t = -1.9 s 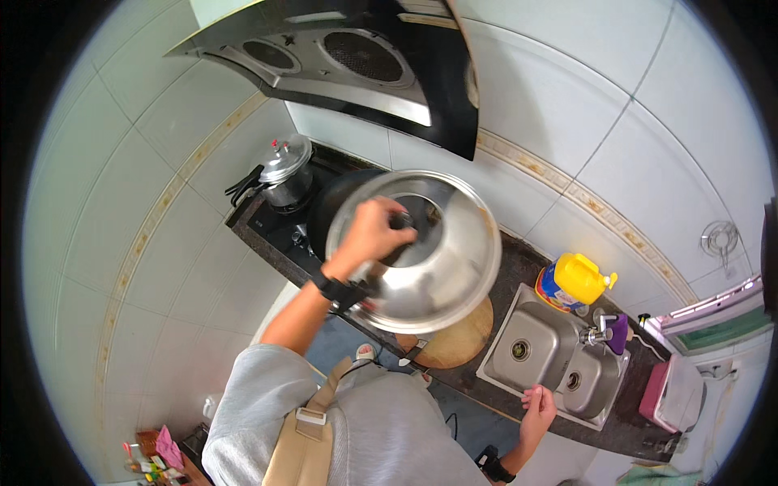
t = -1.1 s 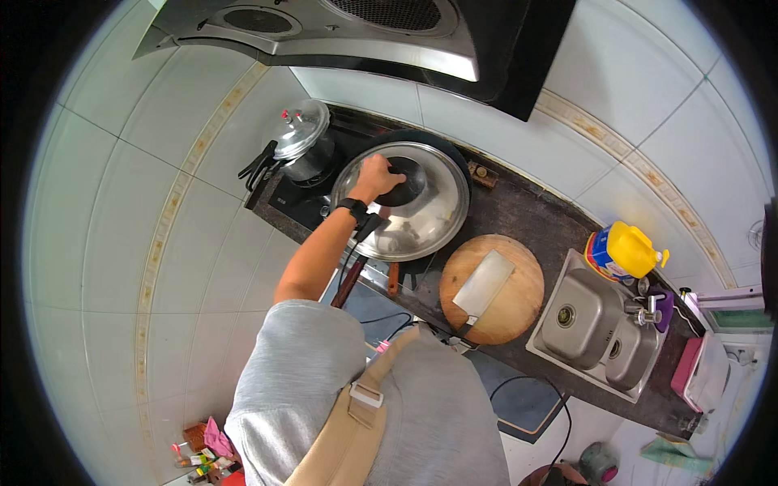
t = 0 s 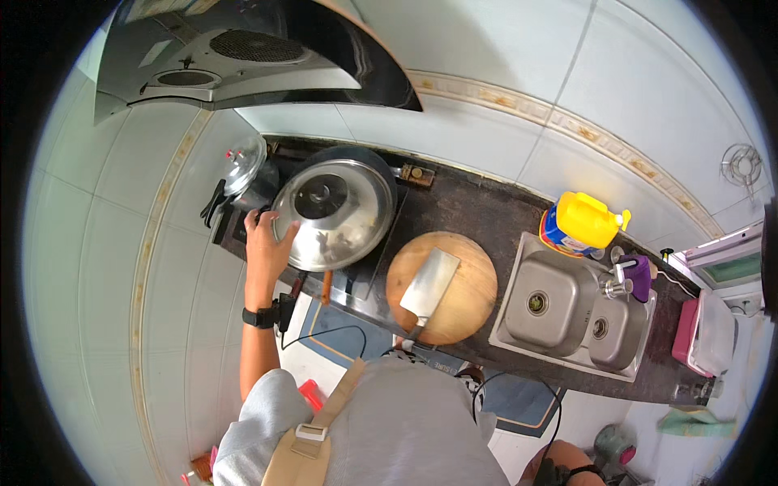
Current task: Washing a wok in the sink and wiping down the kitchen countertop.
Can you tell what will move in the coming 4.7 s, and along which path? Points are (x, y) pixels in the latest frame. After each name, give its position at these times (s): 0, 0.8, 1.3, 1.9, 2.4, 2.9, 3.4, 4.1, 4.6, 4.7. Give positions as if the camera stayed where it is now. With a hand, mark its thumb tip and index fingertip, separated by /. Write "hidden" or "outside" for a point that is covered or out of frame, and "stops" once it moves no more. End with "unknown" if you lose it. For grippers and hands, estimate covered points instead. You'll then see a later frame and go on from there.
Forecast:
purple cleaning cloth: (637, 276) (640, 267) (601, 353) (476, 342) (561, 366) (641, 371) (666, 299) (676, 396) (621, 383) (629, 382)
left hand: (295, 224)/(276, 217) (397, 353)/(388, 350) (413, 402)/(411, 397) (440, 350)/(439, 336) (446, 360)/(441, 347) (419, 356)/(414, 355) (581, 359)/(579, 353) (627, 379)/(627, 371) (607, 381)/(608, 370) (607, 380)/(607, 369)

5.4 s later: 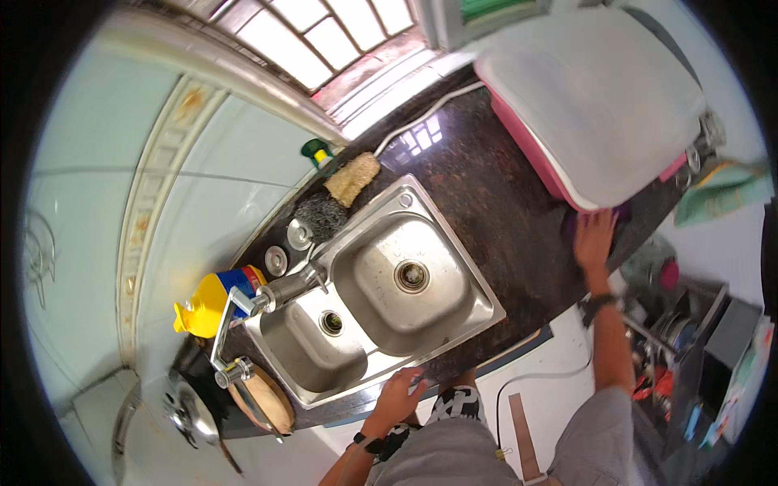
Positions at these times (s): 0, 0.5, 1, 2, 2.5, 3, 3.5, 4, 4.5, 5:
purple cleaning cloth: (596, 221) (427, 152) (493, 172) (334, 400) (289, 362) (234, 319) (247, 328) (227, 327) (231, 320) (244, 312)
left hand: (425, 384)/(421, 371) (410, 386)/(405, 378) (409, 384)/(404, 375) (303, 410)/(298, 414) (302, 408)/(297, 413) stops
right hand: (582, 217)/(592, 197) (404, 156)/(409, 128) (480, 179)/(482, 148) (342, 418)/(324, 400) (301, 375)/(281, 360) (243, 334)/(226, 331) (254, 347)/(239, 338) (231, 340)/(218, 331) (234, 338)/(221, 326) (243, 318)/(231, 303)

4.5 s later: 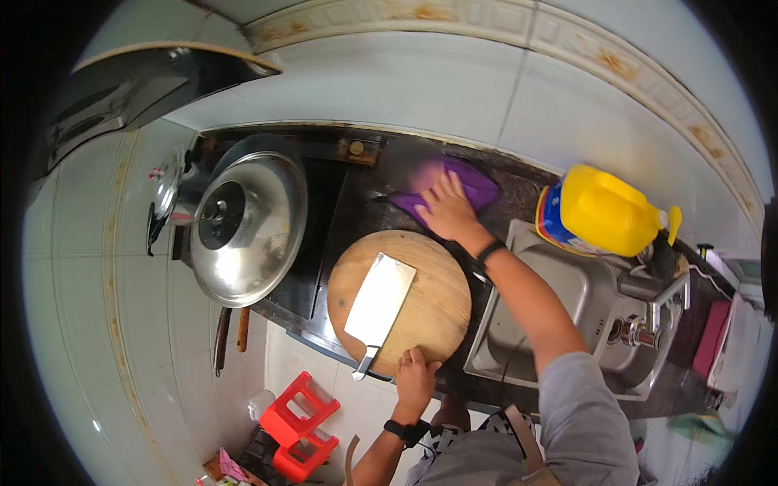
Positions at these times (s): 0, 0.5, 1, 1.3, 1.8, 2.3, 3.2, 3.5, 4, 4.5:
purple cleaning cloth: (447, 190) (489, 207) (484, 298) (459, 365) (606, 406) (669, 377) (671, 395) (667, 392) (683, 393) (678, 397)
left hand: (437, 363)/(421, 360) (431, 363)/(413, 360) (428, 354)/(411, 346) (428, 350)/(410, 345) (417, 343)/(400, 356) (455, 384)/(444, 401) (533, 370)/(523, 379) (598, 373)/(590, 376) (631, 412)/(627, 409) (609, 392)/(605, 391)
right hand: (419, 207)/(418, 177) (474, 209)/(485, 183) (463, 332)/(473, 306) (439, 393)/(442, 370) (589, 414)/(612, 401) (667, 361)/(680, 363) (669, 383)/(682, 380) (663, 375)/(675, 374) (685, 378)/(694, 379) (676, 388)/(687, 387)

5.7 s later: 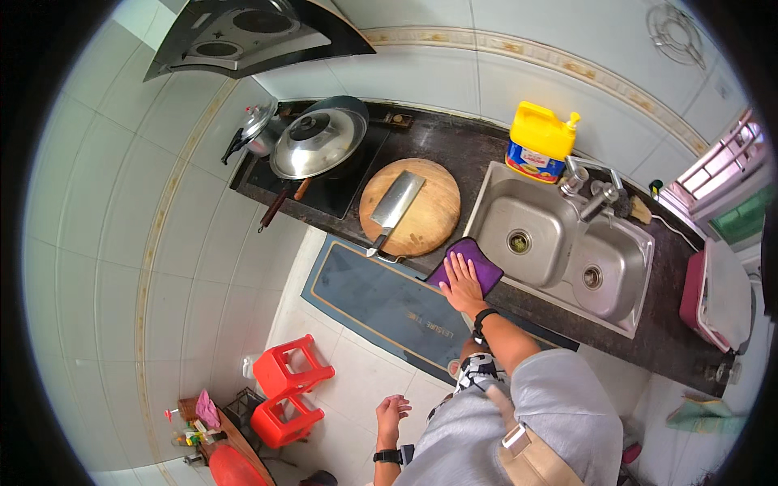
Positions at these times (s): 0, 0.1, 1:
purple cleaning cloth: (464, 269) (463, 268) (462, 159)
left hand: (395, 397)/(402, 398) (392, 394)/(399, 395) (332, 341)/(339, 344)
right hand: (442, 284)/(447, 259) (442, 269)/(452, 247) (444, 164)/(444, 150)

